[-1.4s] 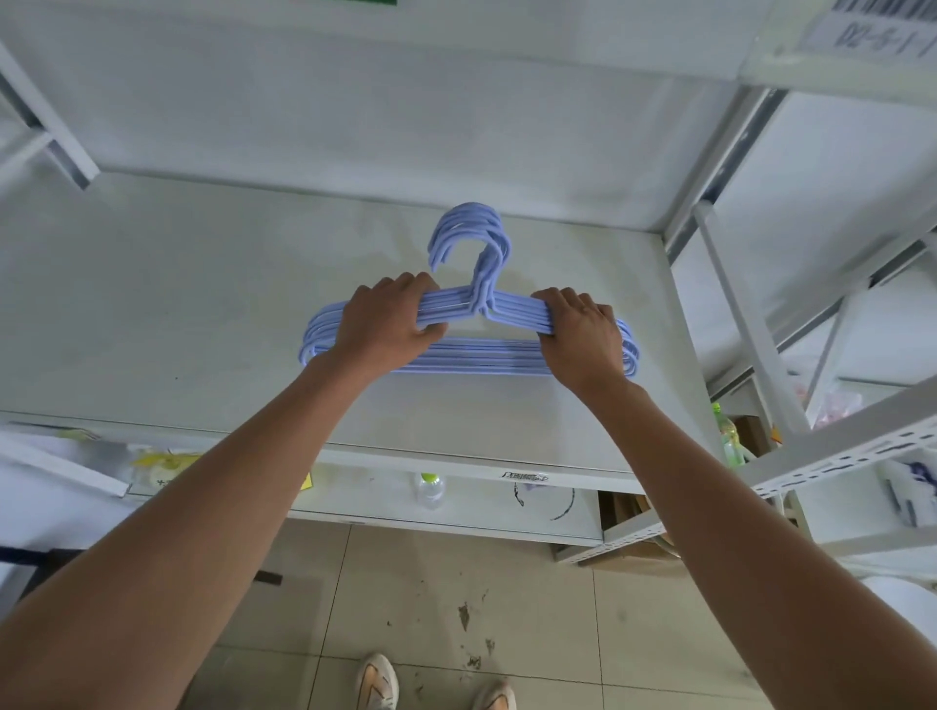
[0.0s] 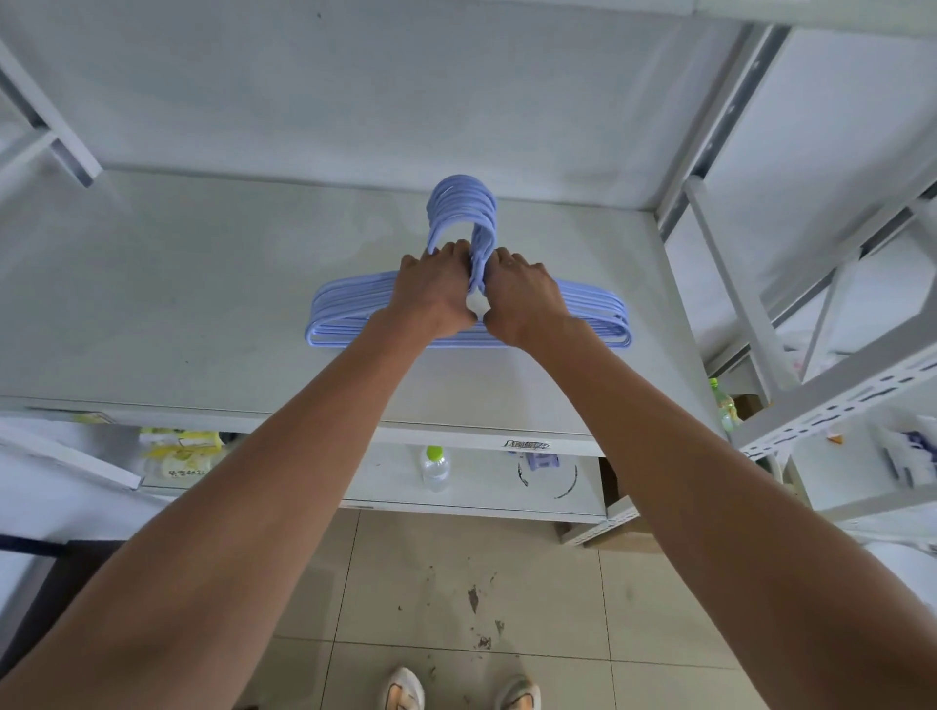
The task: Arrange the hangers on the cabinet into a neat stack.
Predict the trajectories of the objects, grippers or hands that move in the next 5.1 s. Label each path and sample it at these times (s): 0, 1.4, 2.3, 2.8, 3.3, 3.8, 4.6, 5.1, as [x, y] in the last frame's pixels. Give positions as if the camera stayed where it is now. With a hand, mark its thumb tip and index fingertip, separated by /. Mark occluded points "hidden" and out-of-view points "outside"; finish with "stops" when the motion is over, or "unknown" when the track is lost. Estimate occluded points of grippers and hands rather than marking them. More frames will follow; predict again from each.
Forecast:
stack of blue plastic hangers: [474, 300] [473, 297] [471, 297] [466, 299] [334, 445] [172, 499] [94, 435] [48, 349]
left hand: [471, 311]/[464, 265] [431, 291]/[411, 283] [424, 292]/[379, 297] [391, 322]/[364, 357] [236, 509]/[183, 616] [48, 584]/outside outside outside
right hand: [500, 307]/[492, 272] [534, 271]/[540, 291] [550, 297]/[586, 305] [537, 263]/[596, 269] [406, 372]/[477, 347] [243, 412]/[333, 377] [154, 370]/[230, 351] [128, 300]/[188, 309]

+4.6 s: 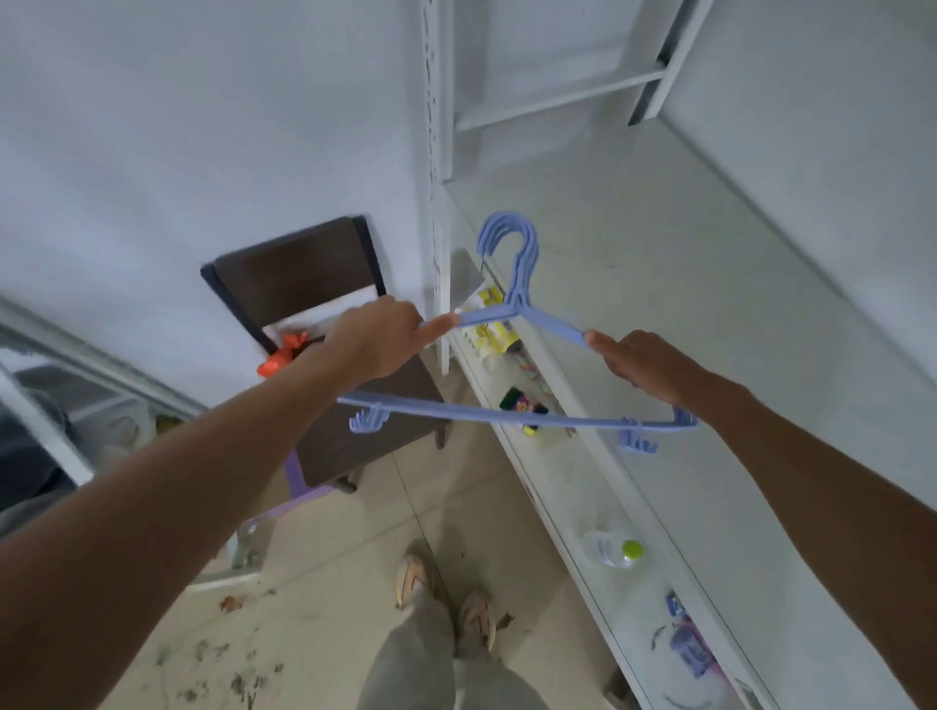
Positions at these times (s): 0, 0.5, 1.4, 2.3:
stack of blue plastic hangers: [517, 337] [541, 250] [587, 183] [587, 184]
left hand: [453, 324]/[402, 341] [488, 226]/[433, 248] [545, 153]/[529, 151] [548, 152]/[533, 152]
right hand: [583, 331]/[635, 367] [608, 259]/[628, 294] [642, 180]/[671, 221] [644, 182]/[663, 215]

